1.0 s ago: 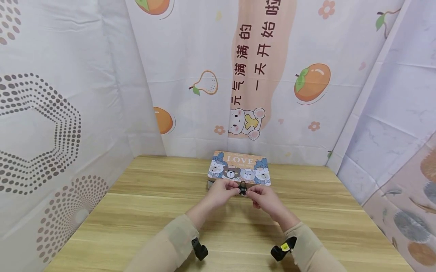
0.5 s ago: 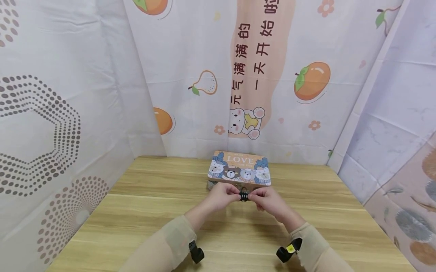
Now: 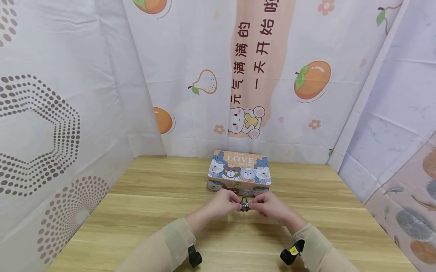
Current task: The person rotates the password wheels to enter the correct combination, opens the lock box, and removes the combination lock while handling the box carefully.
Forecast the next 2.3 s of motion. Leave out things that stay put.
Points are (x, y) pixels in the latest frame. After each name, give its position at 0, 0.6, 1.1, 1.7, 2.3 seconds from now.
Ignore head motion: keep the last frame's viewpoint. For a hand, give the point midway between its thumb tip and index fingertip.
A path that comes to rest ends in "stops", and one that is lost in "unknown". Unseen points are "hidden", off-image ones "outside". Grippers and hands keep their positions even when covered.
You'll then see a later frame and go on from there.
small black combination padlock: (245, 206) (243, 217) (243, 222) (242, 226) (243, 227)
left hand: (240, 209) (238, 222) (238, 227) stops
right hand: (249, 210) (248, 222) (248, 227) stops

